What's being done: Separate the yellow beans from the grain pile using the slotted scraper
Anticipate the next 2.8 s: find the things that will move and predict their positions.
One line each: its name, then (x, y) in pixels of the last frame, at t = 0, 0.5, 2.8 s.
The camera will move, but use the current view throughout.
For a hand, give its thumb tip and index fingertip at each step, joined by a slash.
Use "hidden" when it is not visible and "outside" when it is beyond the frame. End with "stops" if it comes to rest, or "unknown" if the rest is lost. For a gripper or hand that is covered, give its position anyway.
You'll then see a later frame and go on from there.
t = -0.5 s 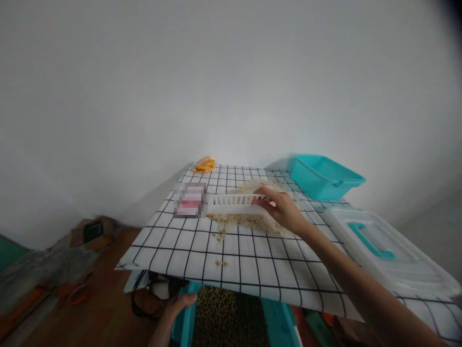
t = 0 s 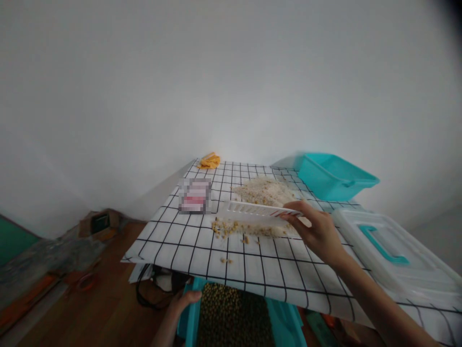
white slotted scraper: (258, 214) (272, 230) (293, 276)
left hand: (198, 290)/(204, 296) (206, 334)/(202, 298) (196, 290)/(203, 292)
right hand: (283, 212)/(279, 215) (301, 235)/(298, 236) (331, 280)/(315, 275)

